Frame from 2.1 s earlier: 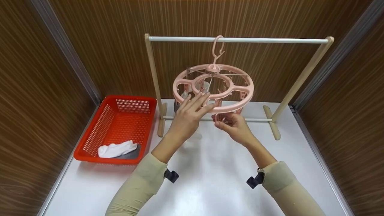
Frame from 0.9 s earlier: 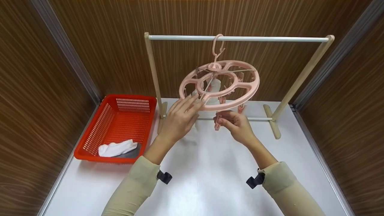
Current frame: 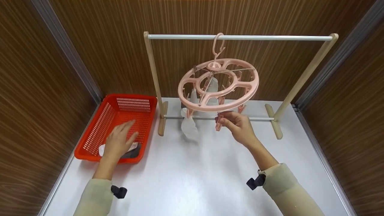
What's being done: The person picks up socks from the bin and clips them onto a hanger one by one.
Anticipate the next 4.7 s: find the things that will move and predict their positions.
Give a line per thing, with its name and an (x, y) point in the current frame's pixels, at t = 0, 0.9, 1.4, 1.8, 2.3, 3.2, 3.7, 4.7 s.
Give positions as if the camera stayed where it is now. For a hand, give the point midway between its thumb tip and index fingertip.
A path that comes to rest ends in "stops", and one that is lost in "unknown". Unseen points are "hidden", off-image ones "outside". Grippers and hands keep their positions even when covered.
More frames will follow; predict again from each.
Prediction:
white sock: (118, 148) (125, 147) (128, 148) (129, 146) (131, 136) (156, 128) (172, 132) (198, 144)
left hand: (140, 126) (132, 139) (133, 144) (134, 138) (136, 126) (156, 116) (175, 120) (206, 130)

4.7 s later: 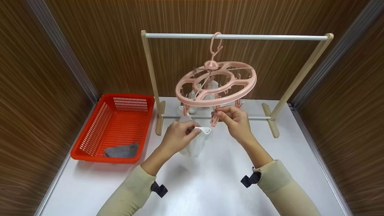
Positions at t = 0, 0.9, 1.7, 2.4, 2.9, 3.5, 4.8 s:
white sock: (196, 143) (200, 140) (201, 140) (203, 136) (202, 137) (210, 133) (198, 132)
left hand: (203, 129) (210, 124) (212, 123) (209, 114) (216, 101) (213, 103) (208, 105)
right hand: (220, 111) (217, 113) (216, 114) (216, 115) (216, 115) (217, 116) (233, 98)

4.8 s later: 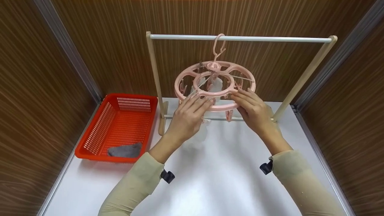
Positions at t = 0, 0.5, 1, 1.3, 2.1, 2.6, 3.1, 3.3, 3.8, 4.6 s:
white sock: (201, 132) hidden hidden hidden hidden hidden hidden hidden (194, 127) (194, 127)
left hand: (211, 106) (219, 105) (213, 104) (212, 105) (210, 106) (210, 106) (210, 105) (208, 105) (177, 106) (136, 137)
right hand: (236, 99) (231, 102) (225, 106) (224, 107) (215, 116) (215, 116) (216, 116) (217, 115) stops

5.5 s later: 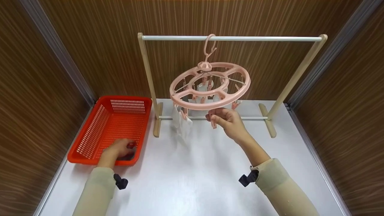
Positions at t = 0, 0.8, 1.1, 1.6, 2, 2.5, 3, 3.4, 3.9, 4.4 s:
gray sock: (126, 155) (127, 154) (123, 154) (128, 144) (146, 130) (171, 135) (189, 136) (198, 136) (201, 134) (202, 134)
left hand: (139, 148) (133, 148) (127, 147) (132, 131) (149, 121) (175, 124) (196, 125) (203, 125) (207, 122) (208, 122)

